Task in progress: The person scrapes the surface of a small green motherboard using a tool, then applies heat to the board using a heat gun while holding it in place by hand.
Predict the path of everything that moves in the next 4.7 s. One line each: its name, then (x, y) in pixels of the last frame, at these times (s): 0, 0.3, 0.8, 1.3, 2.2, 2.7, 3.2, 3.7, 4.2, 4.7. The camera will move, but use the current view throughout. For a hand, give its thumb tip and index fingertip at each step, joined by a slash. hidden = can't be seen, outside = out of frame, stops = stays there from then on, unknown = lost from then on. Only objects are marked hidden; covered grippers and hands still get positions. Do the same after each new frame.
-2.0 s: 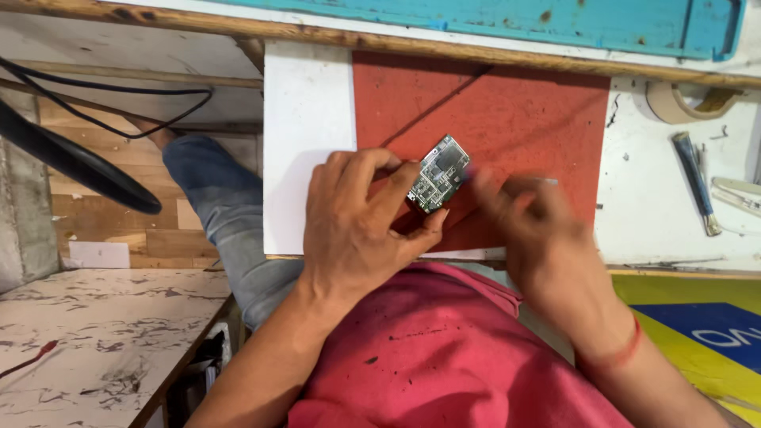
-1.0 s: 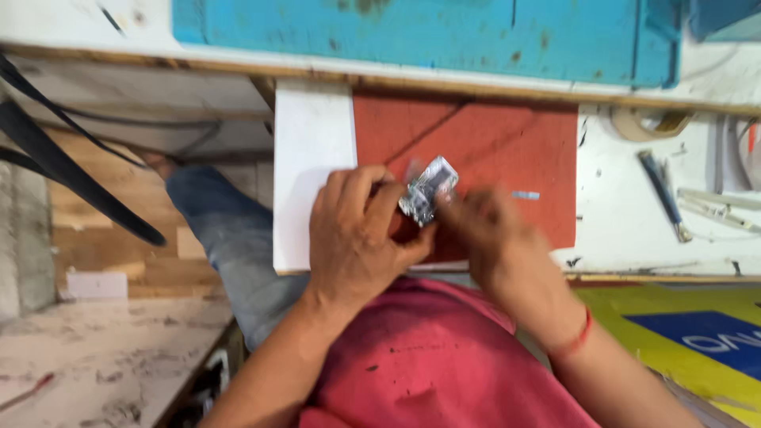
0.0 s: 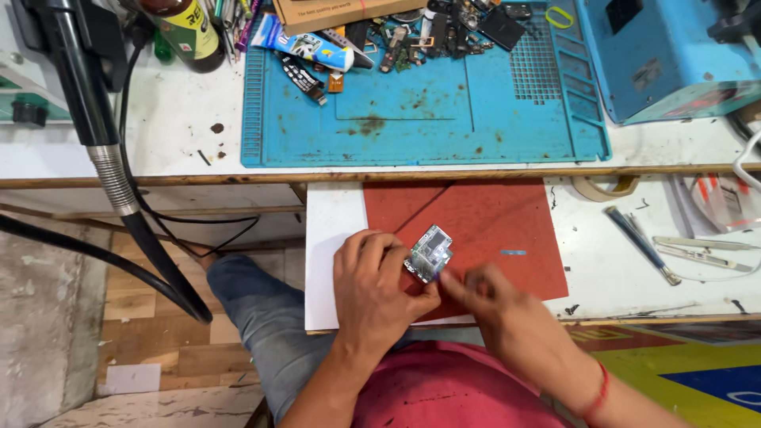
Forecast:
small green motherboard: (428, 253) (434, 249) (436, 248) (433, 250) (438, 252) (440, 247) (441, 244) (440, 246) stops
small purple-handled brush: (438, 267) (426, 275) (438, 271) (446, 247) (470, 238) (447, 259) (451, 265) (458, 259) (433, 267) (440, 267)
left hand: (427, 284)/(408, 257) (429, 285)/(407, 243) stops
right hand: (484, 312)/(444, 277) (478, 319)/(437, 280) (489, 304)/(441, 267) (493, 278)/(457, 243) (510, 275)/(479, 237) (495, 291)/(452, 259) (500, 303)/(459, 269) (507, 302)/(466, 258) (480, 306)/(442, 271) (491, 303)/(448, 266)

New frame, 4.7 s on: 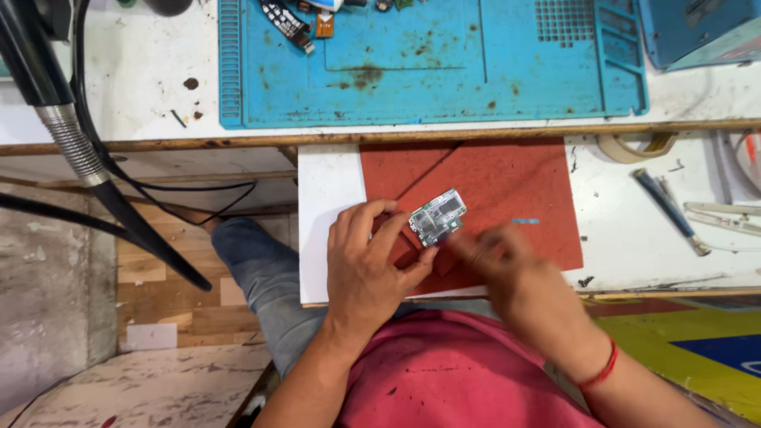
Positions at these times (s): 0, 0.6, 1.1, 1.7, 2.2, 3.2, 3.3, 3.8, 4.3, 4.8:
small green motherboard: (438, 218) (439, 220) (443, 218) (439, 224) (440, 222) (442, 215) (442, 216) (441, 219) (445, 219) (469, 228)
small purple-handled brush: (442, 238) (464, 208) (442, 248) (464, 215) (469, 223) (443, 228) (461, 208) (466, 201) (469, 197) (441, 214)
left hand: (429, 253)/(407, 216) (433, 254)/(409, 220) (434, 257)/(413, 216) (433, 255)/(410, 220) (433, 254)/(410, 224) (435, 251)/(411, 208) (438, 251)/(410, 209) (437, 251)/(411, 215) (440, 255)/(410, 208) (447, 263)/(414, 207)
right hand: (497, 277)/(452, 238) (503, 264)/(458, 228) (490, 283)/(450, 250) (508, 255)/(475, 214) (518, 270)/(477, 223) (498, 265)/(449, 234) (507, 244)/(470, 214) (514, 235)/(471, 201) (522, 207)/(473, 195) (514, 224)/(454, 210)

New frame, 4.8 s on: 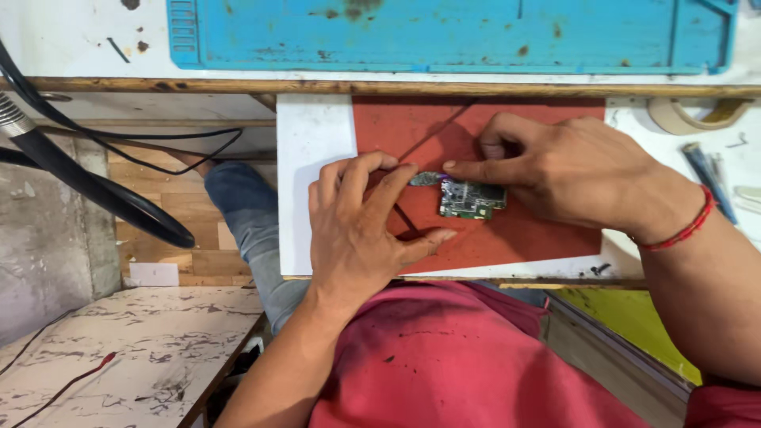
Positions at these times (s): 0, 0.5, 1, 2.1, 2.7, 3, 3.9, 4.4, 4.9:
small green motherboard: (472, 197) (453, 200) (445, 190) (440, 188) (437, 182) (439, 201) (445, 195) stops
small purple-handled brush: (444, 177) (459, 225) (465, 215) (443, 197) (449, 211) (473, 190) (463, 211) (461, 193) (461, 200)
left hand: (444, 234)/(410, 170) (452, 237)/(420, 200) (450, 229)/(406, 197) (439, 227)/(406, 190) (439, 224)/(400, 186) (439, 238)/(401, 200) (448, 231)/(406, 195) (438, 231)/(403, 191) (438, 228)/(408, 194)
right hand: (526, 193)/(459, 173) (509, 278)/(463, 222) (520, 265)/(472, 215) (492, 251)/(448, 200) (498, 261)/(458, 209) (511, 254)/(469, 204) (525, 260)/(473, 207) (509, 231)/(467, 191) (517, 244)/(468, 199)

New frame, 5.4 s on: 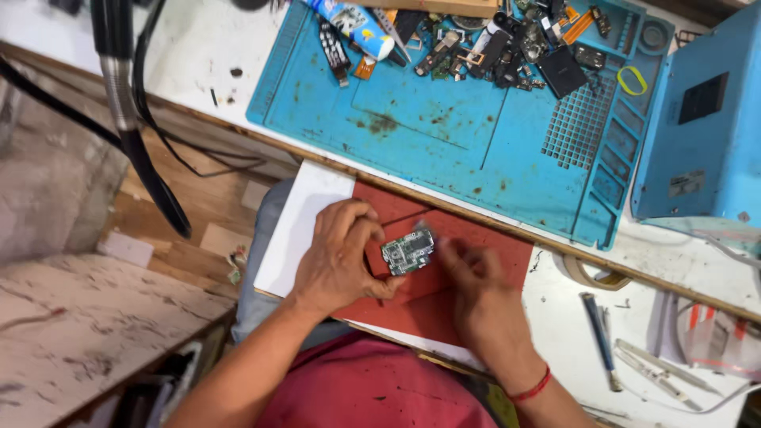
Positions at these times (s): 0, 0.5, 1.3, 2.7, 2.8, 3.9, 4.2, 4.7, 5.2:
small green motherboard: (408, 251) (402, 245) (396, 243) (394, 244) (395, 244) (399, 244) (404, 241) (396, 243) (396, 239)
small purple-handled brush: (435, 238) (418, 264) (390, 243) (420, 244) (413, 258) (404, 268) (420, 251) (425, 232) (412, 241)
left hand: (398, 277)/(377, 236) (391, 277)/(376, 223) (382, 276)/(370, 225) (384, 275)/(372, 229) (384, 272)/(375, 231) (388, 272)/(378, 233) (390, 270)/(378, 219) (388, 267)/(376, 217) (383, 263)/(373, 226)
right hand: (466, 280)/(443, 243) (457, 318)/(425, 264) (423, 295)/(399, 251) (443, 291)/(424, 244) (438, 304)/(416, 256) (428, 318)/(408, 260) (442, 297)/(431, 250) (448, 276)/(431, 231) (441, 285)/(416, 240)

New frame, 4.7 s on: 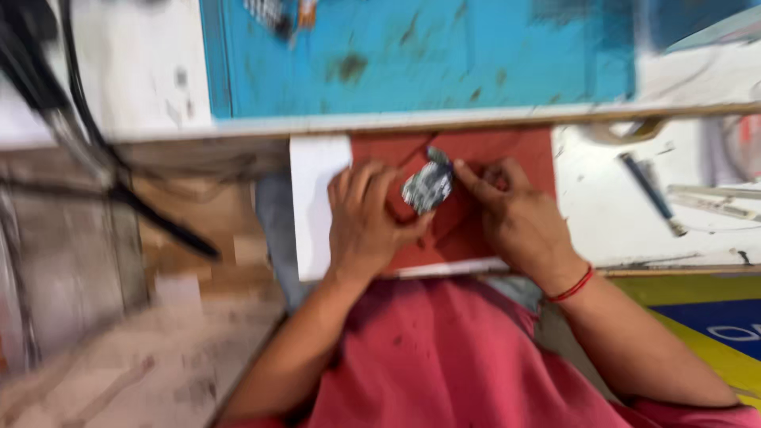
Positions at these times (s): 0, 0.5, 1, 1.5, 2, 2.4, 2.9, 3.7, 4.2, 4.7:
small purple-handled brush: (451, 164) (442, 178) (470, 171) (452, 178) (420, 203) (455, 187) (463, 186) (451, 200) (446, 196) (421, 185)
left hand: (428, 214)/(398, 169) (422, 212)/(399, 179) (419, 221)/(403, 180) (426, 219)/(402, 173) (425, 229)/(404, 171) (419, 222)/(401, 177) (427, 217)/(399, 174) (428, 223)/(403, 188) (423, 224)/(405, 184) (422, 235)/(416, 214)
right hand: (490, 197)/(457, 161) (488, 209)/(447, 175) (514, 192)/(475, 171) (510, 199)/(462, 178) (483, 225)/(441, 204) (502, 209)/(459, 190) (503, 220)/(467, 181) (492, 235)/(456, 197) (485, 246)/(453, 192) (469, 232)/(435, 189)

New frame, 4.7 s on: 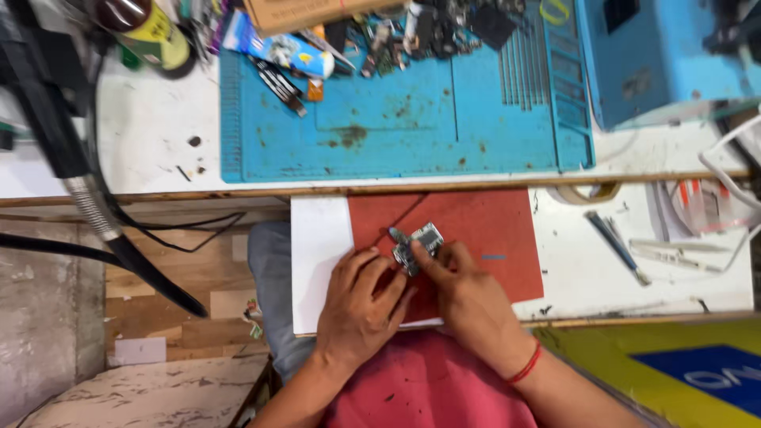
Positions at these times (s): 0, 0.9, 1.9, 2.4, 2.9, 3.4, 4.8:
small purple-handled brush: (408, 243) (432, 259) (436, 243) (421, 265) (422, 268) (438, 247) (447, 249)
left hand: (411, 292)/(405, 272) (417, 283)/(397, 243) (417, 281)/(395, 250) stops
right hand: (453, 287)/(421, 247) (470, 291)/(437, 260) (476, 276)/(443, 241) (466, 297)/(427, 266) (472, 299)/(428, 270) (474, 278)/(446, 243) (482, 299)/(456, 248)

